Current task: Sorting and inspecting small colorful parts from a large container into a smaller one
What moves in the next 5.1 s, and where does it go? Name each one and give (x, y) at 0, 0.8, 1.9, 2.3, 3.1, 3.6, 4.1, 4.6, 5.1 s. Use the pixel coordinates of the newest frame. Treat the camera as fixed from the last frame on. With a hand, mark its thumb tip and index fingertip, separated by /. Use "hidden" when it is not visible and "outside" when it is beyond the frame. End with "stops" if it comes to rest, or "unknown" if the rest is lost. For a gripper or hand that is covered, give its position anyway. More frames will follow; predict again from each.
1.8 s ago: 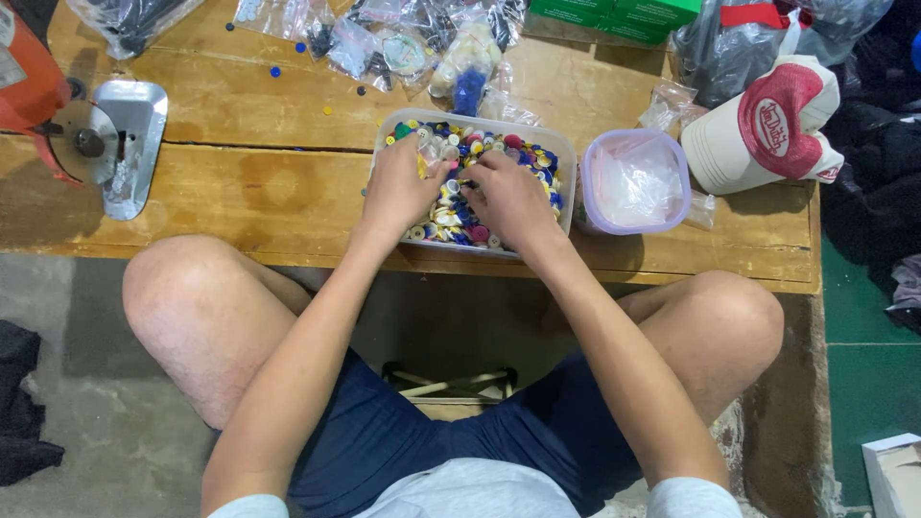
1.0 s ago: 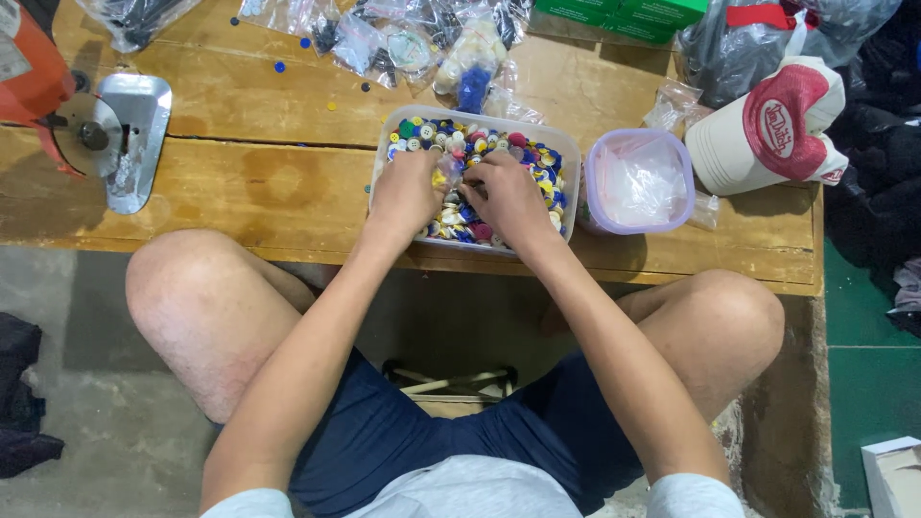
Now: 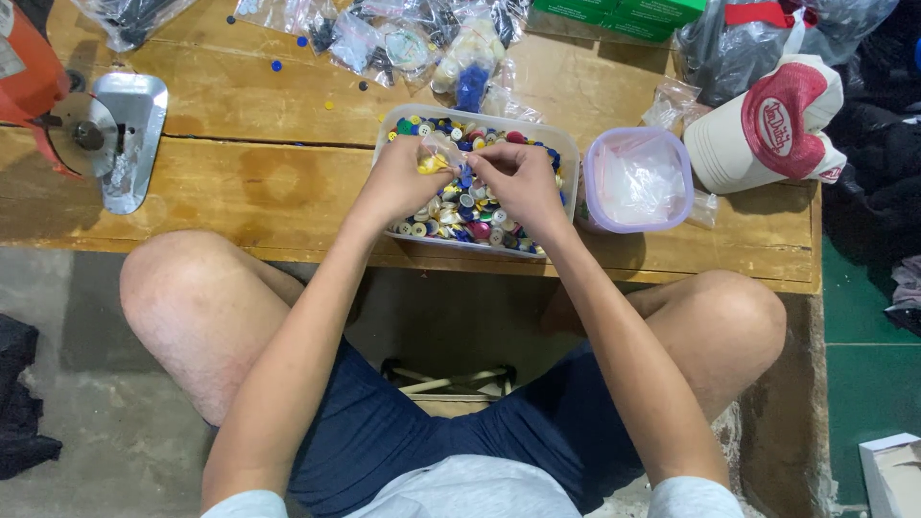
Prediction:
small clear bag of yellow buttons: (437, 158) (466, 180) (467, 186) (469, 187) (454, 161) (443, 150) (447, 149) (459, 169) (430, 133)
left hand: (456, 169)/(455, 159) (453, 184)/(471, 178) (455, 191)/(473, 175) (461, 190)/(471, 176) (459, 165)/(473, 150) (470, 153)/(467, 138) (479, 156)/(478, 140) (483, 161)/(483, 164) (429, 112)/(433, 146)
right hand: (472, 160)/(466, 153) (497, 137)/(493, 125) (495, 181)/(498, 178) (492, 181)/(492, 182) (483, 165)/(479, 154) (477, 158)/(472, 147) (478, 155)/(481, 150) (470, 157)/(463, 152) (477, 173)/(459, 164)

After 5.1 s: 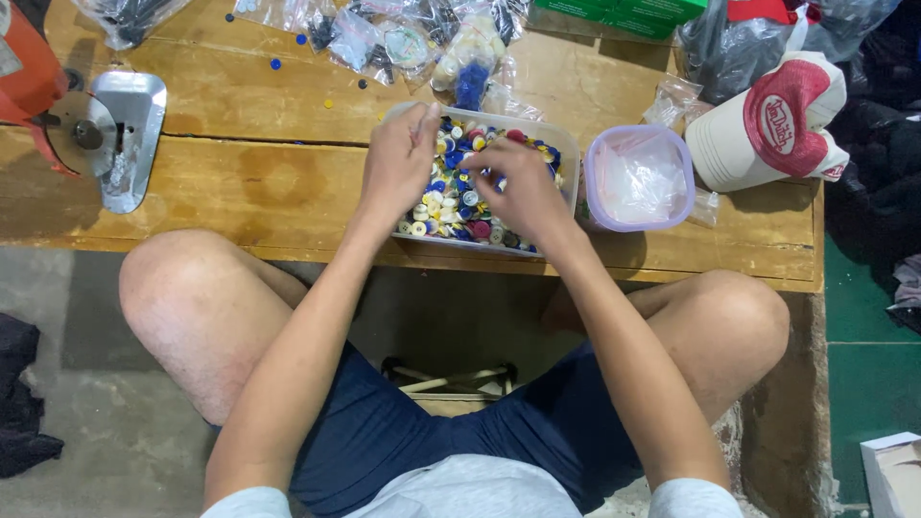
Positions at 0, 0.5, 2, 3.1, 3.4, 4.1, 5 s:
small clear bag of yellow buttons: (429, 132) (438, 142) (440, 167) (452, 169) (454, 171) (459, 181) (455, 193)
left hand: (427, 111)/(432, 145) (458, 141)/(457, 141) (431, 180)/(434, 184) (467, 162)/(462, 191) (466, 160)/(462, 188) (456, 175)/(461, 191) (452, 209)/(453, 205)
right hand: (476, 172)/(458, 164) (477, 185)/(471, 176) (483, 174)/(472, 169) (500, 195)/(480, 186) (489, 196)/(479, 185) (505, 180)/(483, 172) (479, 195)/(471, 191)

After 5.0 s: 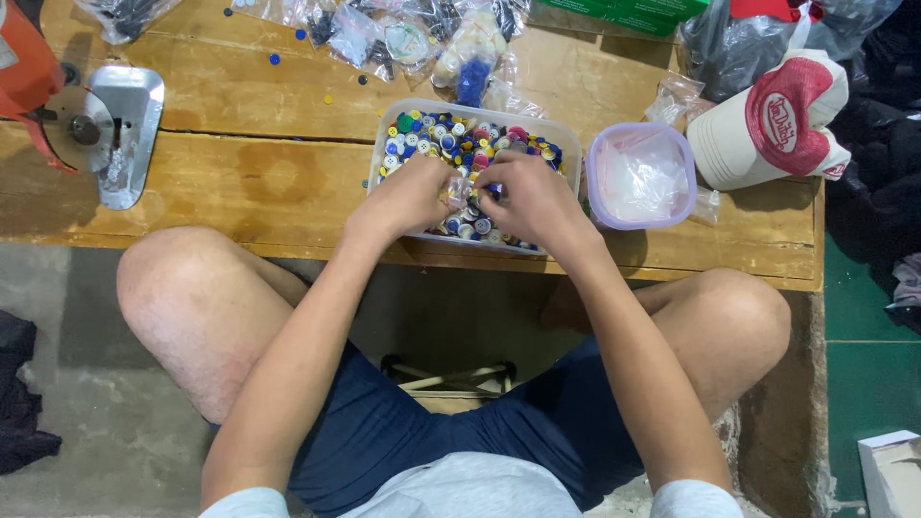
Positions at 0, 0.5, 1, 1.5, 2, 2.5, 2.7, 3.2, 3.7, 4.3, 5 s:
small clear bag of yellow buttons: (456, 190) (454, 188) (451, 183) (445, 158) (449, 158) (455, 170) (444, 154) (454, 180) (446, 169) (445, 178) (440, 175)
left hand: (454, 207)/(455, 202) (452, 209)/(454, 195) (446, 195)/(452, 191) (477, 169)/(477, 162) (478, 170)/(477, 150) (486, 179)/(483, 167) (474, 141)/(460, 173) (450, 193)/(455, 178) (446, 179)/(447, 172) (442, 190)/(441, 176) (440, 182)/(437, 174)
right hand: (480, 192)/(472, 188) (495, 176)/(486, 169) (487, 184)/(477, 177) (486, 176)/(476, 159) (492, 164)/(487, 152) (481, 159)/(463, 150) (497, 153)/(482, 141) (495, 181)/(491, 177) (482, 208)/(474, 200) (482, 199)/(478, 190) (470, 207)/(466, 201)

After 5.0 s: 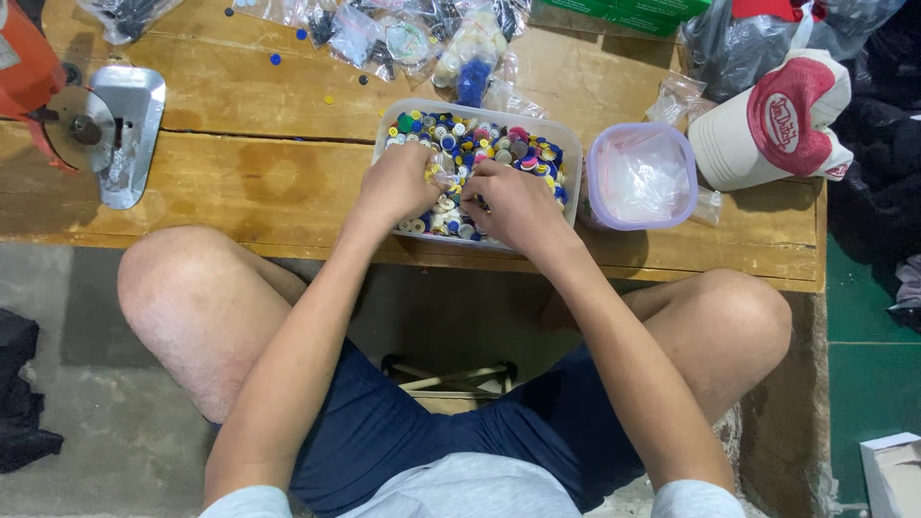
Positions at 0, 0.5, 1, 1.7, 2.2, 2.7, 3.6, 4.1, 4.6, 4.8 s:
small clear bag of yellow buttons: (440, 174) (438, 163) (441, 155) (436, 148) (438, 146) (445, 152) (459, 156) (463, 153) (468, 150) (511, 93)
small yellow button: hidden hidden (470, 167) (468, 154) (474, 149) (489, 130) hidden hidden hidden hidden
left hand: (441, 181)/(438, 174) (455, 170)/(461, 163) (462, 165)/(464, 155) (463, 157)/(465, 147) (471, 156)/(470, 145) (478, 159)/(475, 137) (476, 175)/(479, 145) (476, 148)/(490, 142) (475, 128)/(485, 121) (450, 112)/(451, 119)
right hand: (470, 207)/(467, 200) (482, 162)/(483, 164) (478, 165)/(478, 162) (478, 161)/(466, 144) (478, 149)/(473, 136) (492, 135)/(496, 119) (475, 154)/(468, 146) (483, 141)/(487, 133) (489, 131)/(493, 122) (528, 90)/(533, 89)

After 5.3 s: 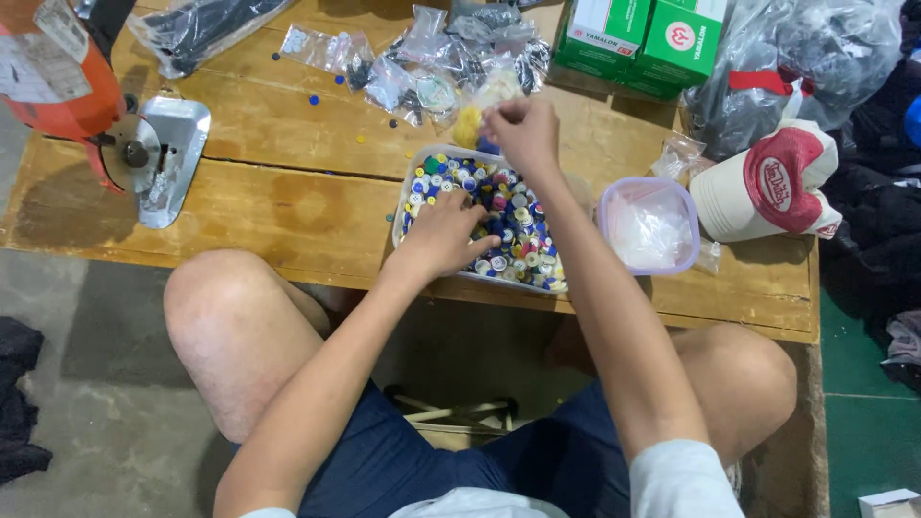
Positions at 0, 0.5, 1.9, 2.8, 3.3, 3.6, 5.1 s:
small empty clear zip bag: hidden hidden (675, 174) (524, 190) (505, 216) (502, 223) (463, 172)
left hand: (498, 239)/(481, 217) (495, 244)/(484, 217) (512, 245)/(508, 223) (507, 199)/(495, 200) (516, 187)/(530, 208) (518, 196)/(523, 204) (496, 179)/(469, 151)
right hand: (488, 115)/(484, 118) (596, 191)/(607, 181) (663, 190)/(663, 196) (544, 197)/(557, 180) (511, 213)/(513, 197) (518, 213)/(520, 201) (526, 224)/(526, 208)

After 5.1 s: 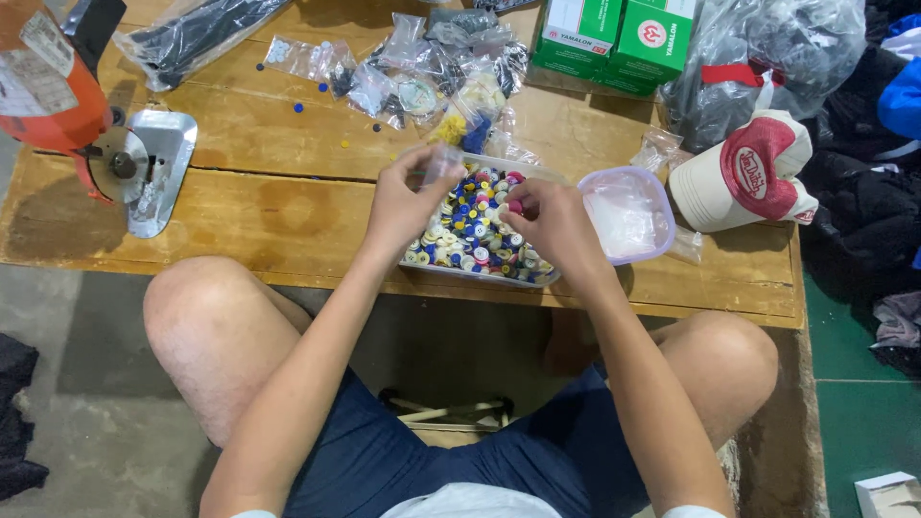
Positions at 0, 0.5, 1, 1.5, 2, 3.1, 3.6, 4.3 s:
small empty clear zip bag: (439, 168) (461, 189) (455, 180) (449, 195) (459, 206) (437, 171) (451, 207) (440, 212)
left hand: (470, 173)/(445, 147) (478, 211)/(469, 170) (469, 188)/(453, 166) (464, 208)/(453, 176) (469, 226)/(470, 192) (458, 184)/(436, 178) (450, 220)/(451, 207) (428, 225)/(436, 215)
right hand: (506, 218)/(504, 202) (513, 203)/(496, 188) (522, 205)/(509, 192) (501, 226)/(493, 213) (492, 204)/(494, 178) (482, 211)/(476, 207) (481, 237)/(472, 221) (489, 221)/(485, 214)

